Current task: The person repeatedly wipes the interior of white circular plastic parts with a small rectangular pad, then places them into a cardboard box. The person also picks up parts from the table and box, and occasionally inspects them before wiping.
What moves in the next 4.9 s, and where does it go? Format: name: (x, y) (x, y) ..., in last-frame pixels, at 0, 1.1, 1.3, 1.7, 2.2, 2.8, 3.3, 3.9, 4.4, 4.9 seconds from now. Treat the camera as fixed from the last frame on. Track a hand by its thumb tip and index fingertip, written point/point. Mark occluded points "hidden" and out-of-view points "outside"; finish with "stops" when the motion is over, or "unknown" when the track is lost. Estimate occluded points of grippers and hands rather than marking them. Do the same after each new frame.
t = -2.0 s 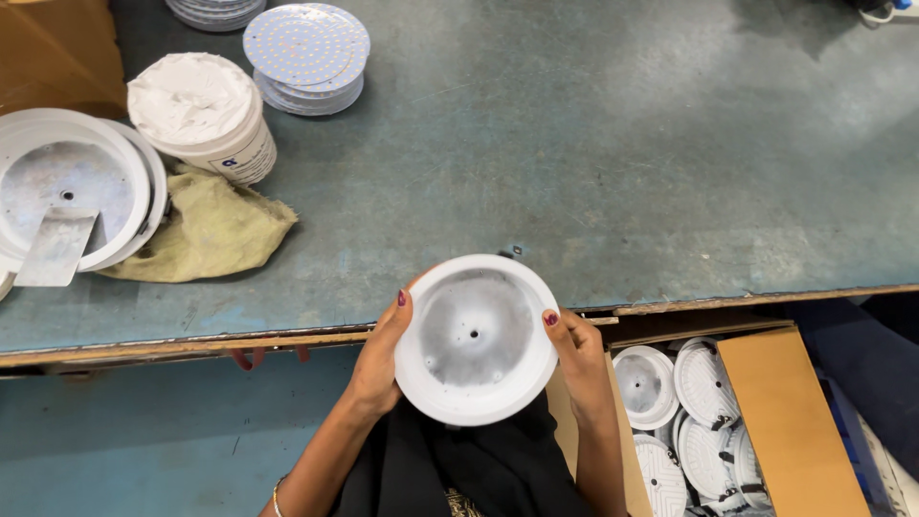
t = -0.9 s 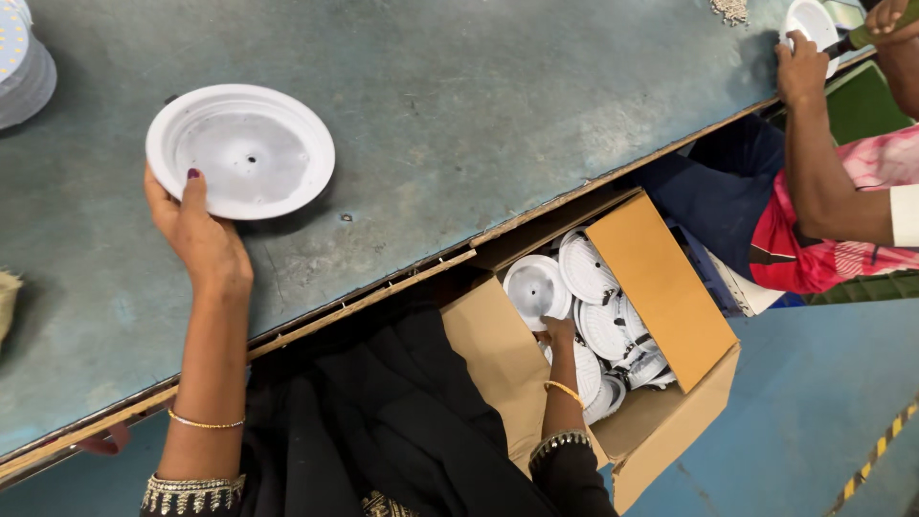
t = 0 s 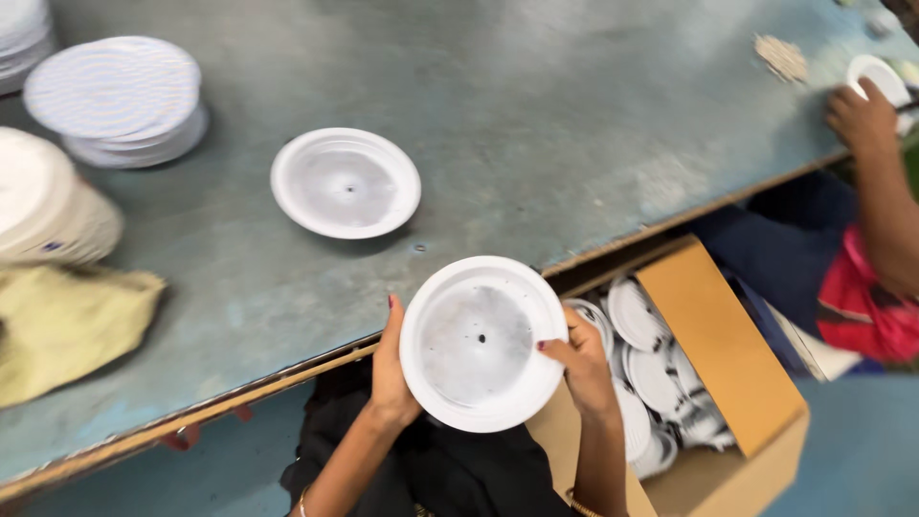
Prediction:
white round light housing: (482, 343) (411, 335) (419, 355) (405, 350) (397, 324) (382, 312) stops
left hand: (391, 296)/(455, 287) (343, 304)/(389, 292) (362, 330)/(398, 292) (340, 314)/(382, 309) (328, 298)/(369, 285) (312, 308)/(355, 283) (306, 310)/(346, 287) (309, 309)/(349, 287) (303, 306)/(347, 282) (293, 307)/(334, 284)
right hand: (544, 345)/(535, 311) (513, 308)/(486, 315) (502, 304)/(492, 343) (490, 337)/(479, 334) (473, 359)/(481, 299) (437, 381)/(470, 287) (445, 374)/(467, 289) (457, 372)/(474, 288) (459, 361)/(471, 287) (449, 348)/(459, 287)

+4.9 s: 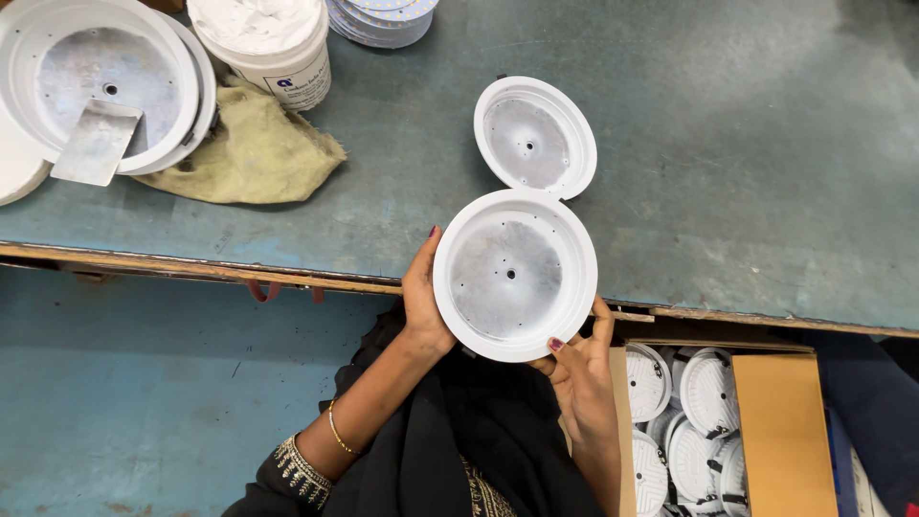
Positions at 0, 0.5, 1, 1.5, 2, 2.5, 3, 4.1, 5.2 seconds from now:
white round light housing: (514, 274) (512, 266) (542, 167) stops
white round light housing: (642, 383) (642, 383) (642, 383) (627, 384) (643, 419) (590, 361) (537, 299) (531, 302) (536, 287)
left hand: (434, 232)/(475, 229) (431, 236)/(465, 219) (390, 242)/(411, 221) (428, 239)/(447, 237) (423, 242)/(441, 240) (537, 281)/(595, 318) (466, 251)/(508, 255) (452, 247)/(503, 254) (453, 256)/(503, 246)
right hand: (553, 338)/(582, 288) (549, 319)/(571, 288) (587, 268)/(582, 246) (627, 385)/(626, 411) (668, 406)/(660, 414) (630, 440)/(631, 425) (614, 354)/(616, 316) (615, 351)/(620, 327) (515, 362)/(619, 299)

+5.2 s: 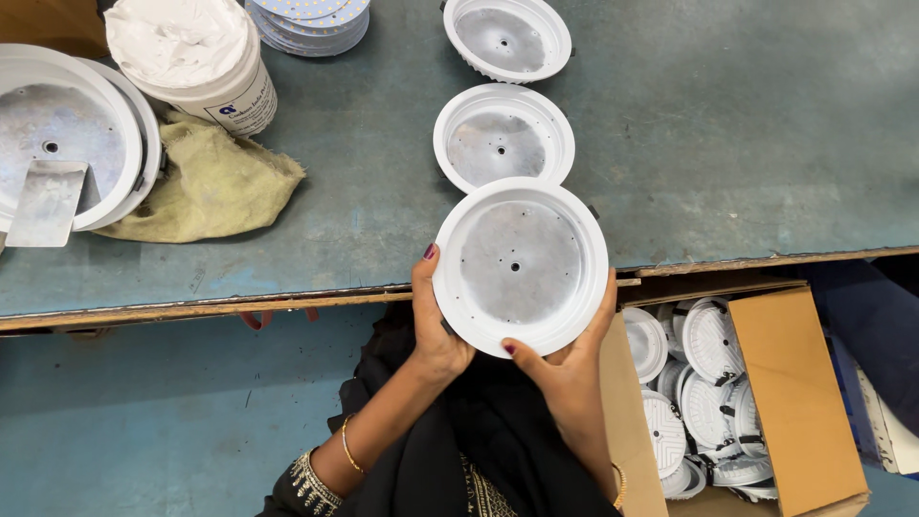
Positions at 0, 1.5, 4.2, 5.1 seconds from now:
white round light housing: (518, 267) (607, 232) (612, 135) (612, 135)
left hand: (429, 251)/(479, 232) (464, 238)/(464, 205) unknown
right hand: (508, 346)/(603, 265) (647, 284)/(655, 251) (733, 343)/(761, 353) (697, 363)/(714, 333)

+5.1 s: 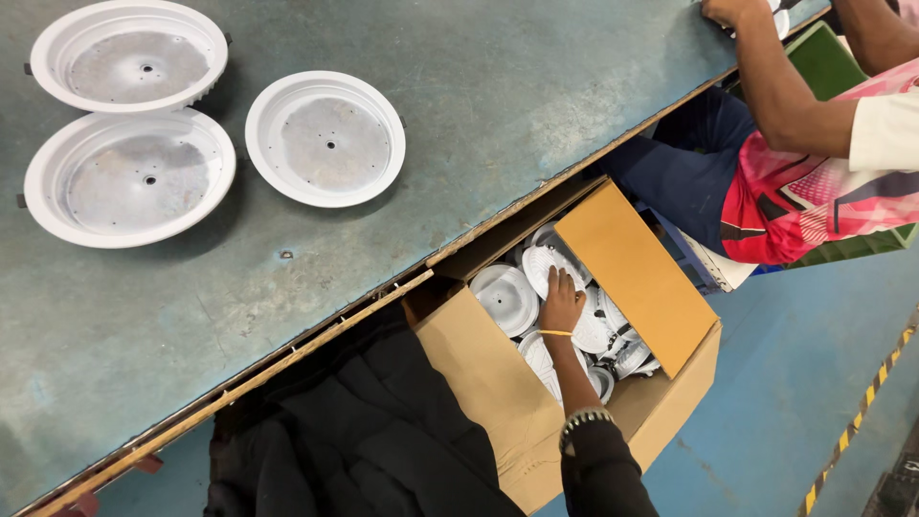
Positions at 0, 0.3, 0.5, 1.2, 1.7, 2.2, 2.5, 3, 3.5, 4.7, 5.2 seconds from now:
white round light housing: (551, 271) (542, 305) (471, 331) (334, 357) (339, 377) (347, 376) (333, 390) (335, 407) (349, 402) (306, 344) (253, 345)
right hand: (555, 289)/(555, 257) (559, 313)/(568, 294) (506, 335)/(504, 314) (386, 341)/(388, 310) (387, 353)/(390, 318) (395, 346)/(394, 320) (381, 363)/(382, 330) (376, 369)/(370, 340) (391, 360)/(383, 336) (412, 311)/(375, 303) (297, 423)/(335, 312)

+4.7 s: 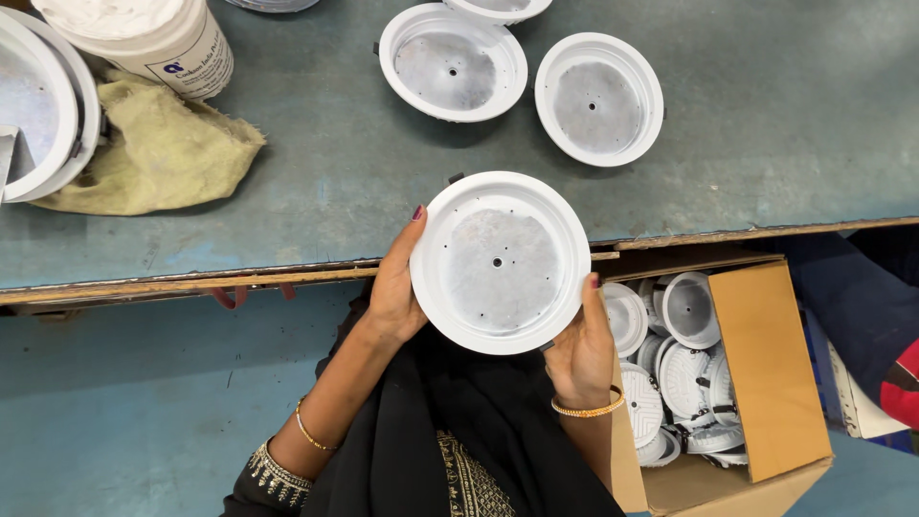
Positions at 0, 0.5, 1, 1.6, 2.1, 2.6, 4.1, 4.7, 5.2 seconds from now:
white round light housing: (500, 263) (479, 240) (467, 243) (435, 217) (387, 180) (393, 185) (394, 172) (393, 183) (393, 183)
small rectangular metal scraper: (6, 158) (6, 158) (6, 158) (6, 158) (6, 158) (48, 157) outside outside outside
left hand: (415, 213)/(466, 210) (390, 214)/(422, 182) (378, 216)/(423, 198) (366, 192)/(397, 183) (320, 170)/(333, 140) (332, 158)/(348, 132) (332, 154)/(349, 133) (332, 155)/(345, 125) (330, 155)/(346, 125)
right hand: (593, 282)/(556, 260) (473, 321)/(534, 249) (499, 311)/(528, 259) (503, 233)/(491, 220) (65, 228)/(90, 181) (37, 189)/(54, 209) outside outside outside

